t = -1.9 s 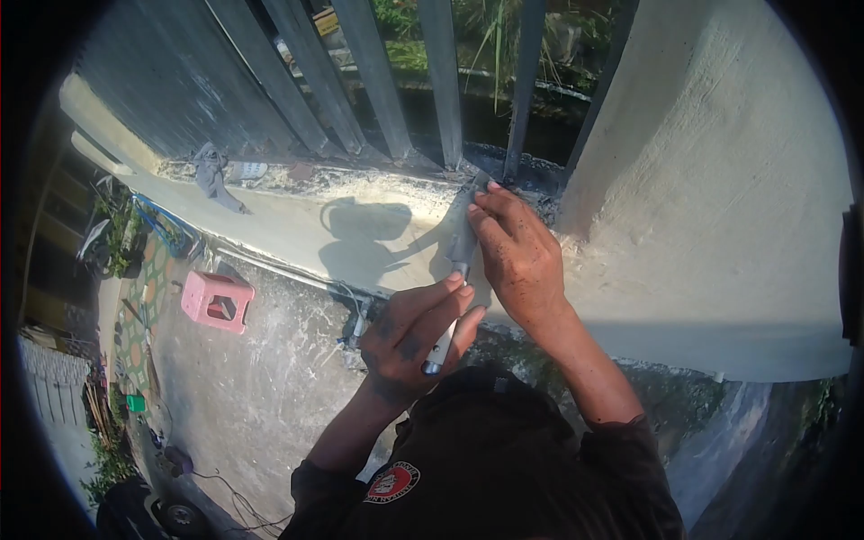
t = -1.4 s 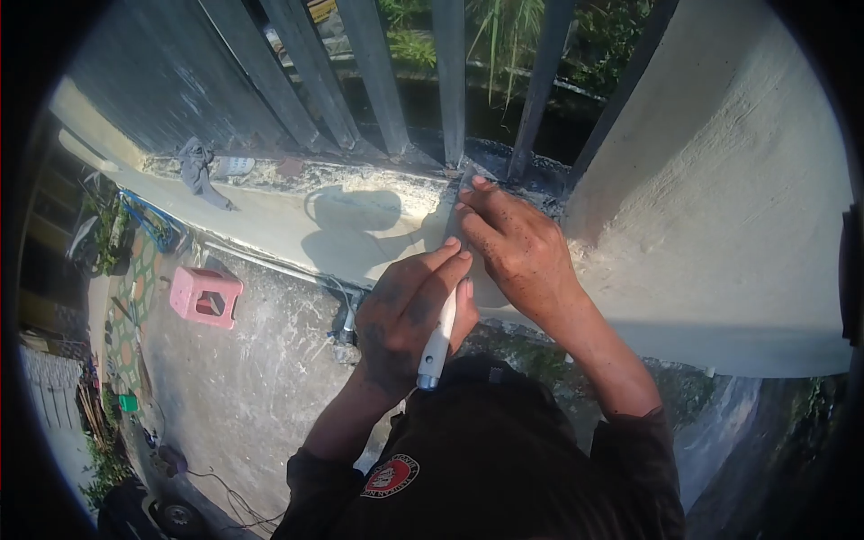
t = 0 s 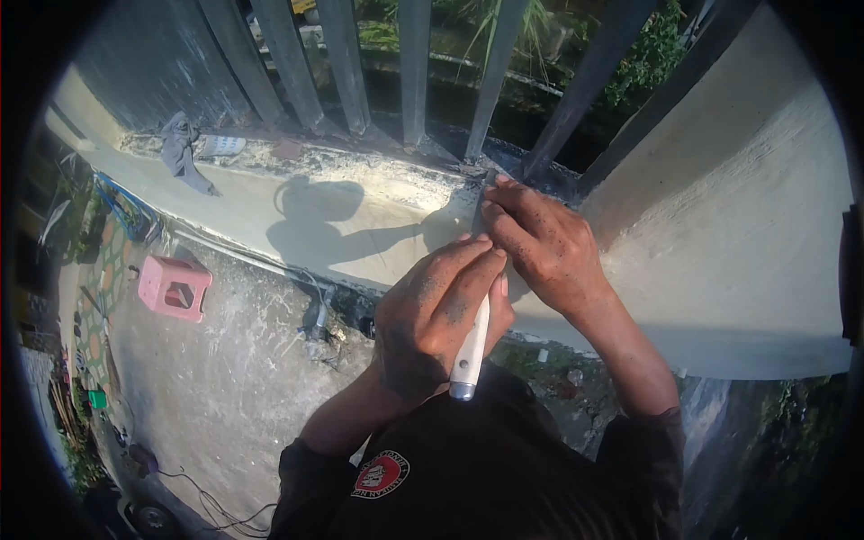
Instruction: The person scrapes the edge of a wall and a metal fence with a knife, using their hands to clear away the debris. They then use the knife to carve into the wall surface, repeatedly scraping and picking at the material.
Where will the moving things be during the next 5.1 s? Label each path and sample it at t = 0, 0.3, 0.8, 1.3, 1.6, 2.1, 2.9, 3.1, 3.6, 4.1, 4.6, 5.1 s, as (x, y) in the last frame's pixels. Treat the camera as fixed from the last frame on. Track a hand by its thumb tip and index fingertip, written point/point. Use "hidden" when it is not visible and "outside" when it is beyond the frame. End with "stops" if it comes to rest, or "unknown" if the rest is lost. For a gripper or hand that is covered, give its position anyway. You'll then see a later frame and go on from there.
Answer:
white-handled knife: (479, 277) (457, 260) (462, 242) (478, 254) (488, 267) (498, 265) (491, 244) (482, 233) (489, 245) (483, 248) (498, 258) (502, 263)
left hand: (493, 280)/(495, 254) (471, 260)/(469, 231) (478, 241)/(478, 213) (486, 251)/(487, 224) (495, 264)/(500, 236) (506, 261)/(508, 234) (493, 235)/(491, 208) (484, 230)/(481, 203) (486, 238)/(481, 211) (481, 244)/(475, 214) (505, 265)/(507, 238) (507, 269)/(510, 243)
right hand: (497, 227)/(495, 218) (486, 212)/(481, 203) (488, 205)/(481, 190) (490, 210)/(487, 196) (497, 219)/(492, 203) (504, 217)/(500, 198) (499, 207)/(494, 188) (492, 201)/(485, 182) (495, 212)/(486, 190) (490, 204)/(478, 183) (501, 220)/(500, 208) (497, 221)/(496, 211)

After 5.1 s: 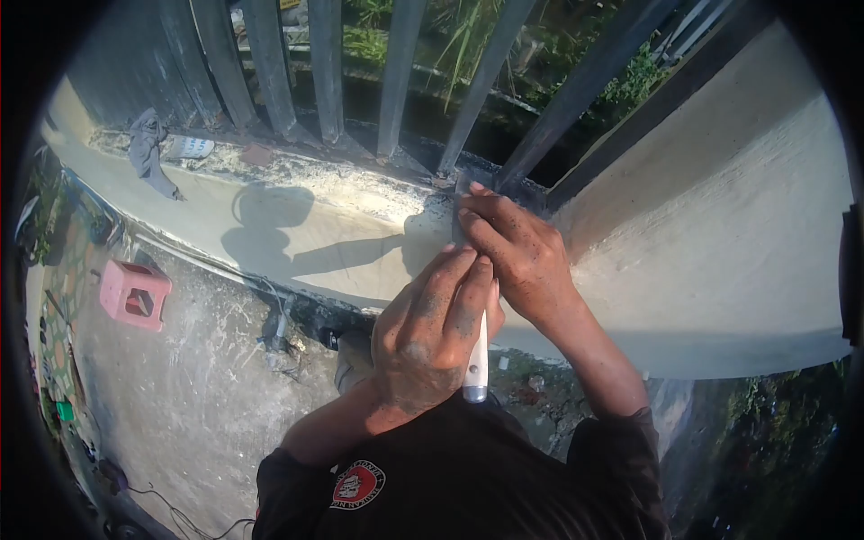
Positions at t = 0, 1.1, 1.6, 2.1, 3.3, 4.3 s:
white-handled knife: (475, 277) (478, 261) (464, 252) (482, 282) (463, 272) (497, 313)
left hand: (480, 283)/(485, 258) (484, 269)/(494, 244) (486, 247)/(477, 225) (522, 285)/(501, 265) (474, 260)/(485, 241) (490, 354)/(514, 345)
right hand: (469, 235)/(469, 225) (479, 207)/(478, 185) (473, 216)/(464, 195) (461, 246)/(471, 201) (454, 220)/(477, 202) (484, 314)/(506, 261)

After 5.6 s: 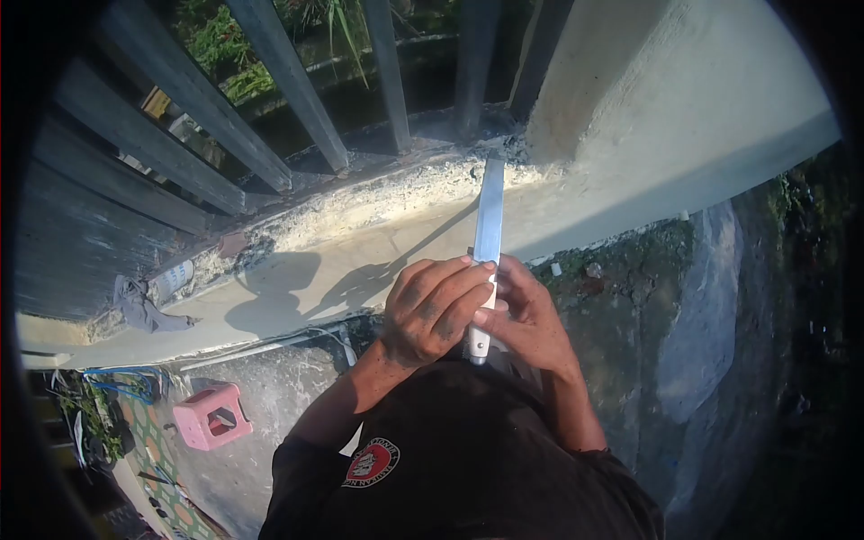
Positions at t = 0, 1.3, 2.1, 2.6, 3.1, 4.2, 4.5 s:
white-handled knife: (486, 256) (556, 185) (513, 169) (522, 168) (506, 135) (518, 200) (467, 203)
left hand: (479, 294)/(488, 286) (562, 244)/(513, 174) (520, 239)/(456, 182) (531, 228)/(453, 170) (529, 230)/(451, 179) (535, 241)/(460, 188) (520, 277)/(450, 219)
right hand: (474, 309)/(472, 258) (588, 207)/(562, 179) (558, 190)/(520, 177) (564, 188)/(513, 176) (543, 175)/(519, 146) (534, 219)/(515, 186) (504, 238)/(480, 195)

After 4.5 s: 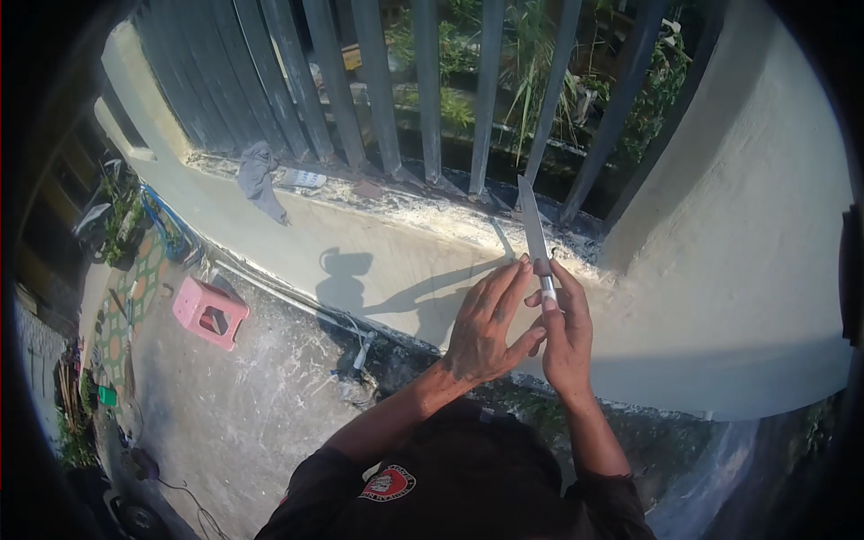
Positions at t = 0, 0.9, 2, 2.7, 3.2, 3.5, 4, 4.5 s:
white-handled knife: (540, 262) (449, 256) (487, 269) (486, 256) (480, 261) (486, 261) (483, 255) (468, 251)
left hand: (545, 332)/(524, 263) (427, 278)/(453, 245) (499, 255)/(508, 214) (494, 258)/(497, 209) (488, 260)/(493, 211) (493, 261)/(497, 214) (494, 258)/(500, 210) (484, 250)/(485, 198)
right hand: (550, 299)/(551, 262) (372, 325)/(468, 251) (482, 277)/(485, 237) (478, 281)/(476, 239) (478, 283)/(471, 237) (477, 290)/(476, 238) (467, 266)/(462, 230) (451, 267)/(455, 238)

